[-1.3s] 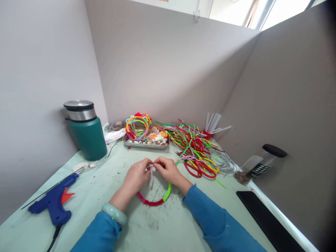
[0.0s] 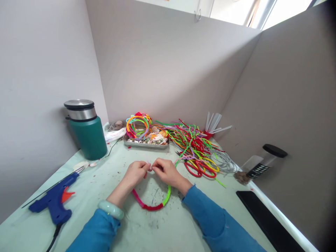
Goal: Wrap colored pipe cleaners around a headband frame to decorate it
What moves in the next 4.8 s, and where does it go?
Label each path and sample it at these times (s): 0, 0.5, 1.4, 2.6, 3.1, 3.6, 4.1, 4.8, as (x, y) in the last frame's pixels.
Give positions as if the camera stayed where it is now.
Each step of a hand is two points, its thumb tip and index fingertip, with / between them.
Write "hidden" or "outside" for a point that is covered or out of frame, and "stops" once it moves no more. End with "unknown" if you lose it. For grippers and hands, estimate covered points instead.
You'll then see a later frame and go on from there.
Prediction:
pale pink pipe cleaner: (151, 167) (153, 159) (154, 164) (155, 170) (151, 163) (151, 167) (151, 167) (153, 164)
left hand: (151, 164)/(149, 174) (149, 166)/(153, 163) (151, 165)/(155, 165) (151, 168)/(152, 168) (152, 165)/(151, 172) (149, 164)/(150, 172) (149, 162)/(149, 171) (149, 165)/(154, 165)

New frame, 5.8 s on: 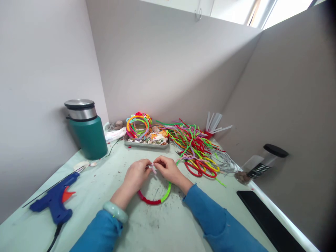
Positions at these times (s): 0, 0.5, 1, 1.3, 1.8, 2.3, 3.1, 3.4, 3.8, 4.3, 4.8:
pale pink pipe cleaner: (154, 169) (153, 165) (152, 166) (151, 166) (155, 161) (154, 164) (153, 167) stops
left hand: (150, 168)/(152, 168) (153, 165)/(152, 170) (150, 163)/(149, 172) (150, 162)/(149, 171) (150, 165)/(156, 161) (150, 164)/(154, 164) (149, 168)/(152, 166) (149, 168)/(151, 169) stops

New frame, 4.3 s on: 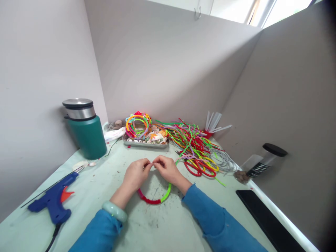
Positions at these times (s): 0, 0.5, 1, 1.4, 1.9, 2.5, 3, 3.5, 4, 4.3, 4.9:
left hand: (152, 164)/(151, 168) (151, 165)/(150, 169) (149, 164)/(154, 160) (150, 162)/(153, 162) (149, 163)/(152, 165) (149, 166)/(150, 167) stops

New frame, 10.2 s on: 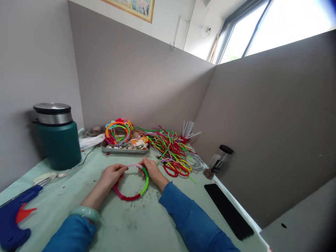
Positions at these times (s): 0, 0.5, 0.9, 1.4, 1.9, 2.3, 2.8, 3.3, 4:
multicolored wrapped headband: (131, 183) (131, 184) (132, 184) (132, 185) (132, 185) (132, 185) (131, 189) (131, 191) (132, 193)
pale pink pipe cleaner: (138, 166) (137, 167) (139, 166) (139, 168) (139, 167) (139, 168) (134, 170) (134, 172) (141, 176)
left hand: (130, 166)/(127, 172) (131, 167)/(128, 172) (131, 168)/(128, 173) (131, 168)/(129, 173) (131, 168)/(129, 173) (132, 168)/(129, 173) (131, 170)/(128, 176) (133, 171)/(130, 178) (134, 172)/(130, 180)
right hand: (144, 158)/(138, 167) (143, 158)/(137, 167) (143, 159)/(137, 168) (143, 159)/(137, 168) (143, 159)/(137, 168) (143, 159)/(137, 168) (137, 167)/(137, 170) (136, 170)/(135, 172) (167, 135)/(163, 137)

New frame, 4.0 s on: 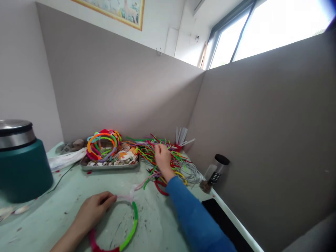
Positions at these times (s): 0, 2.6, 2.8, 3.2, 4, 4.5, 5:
multicolored wrapped headband: (114, 226) (117, 225) (117, 224) (116, 221) (115, 223) (115, 225) (111, 233)
hot pink pipe cleaner: hidden hidden hidden hidden (159, 139) (131, 180) (117, 174)
left hand: (118, 196)/(113, 207) (116, 196)/(116, 203) (116, 197)/(116, 203) (115, 194)/(114, 203) (111, 187)/(114, 203) (111, 188)/(114, 204) (118, 202)/(116, 207)
right hand: (157, 147)/(154, 149) (167, 151)/(166, 151) (157, 162)/(157, 157) (163, 172)/(161, 167) (165, 146)/(164, 148) (133, 181)/(132, 183) (122, 188)/(121, 189)

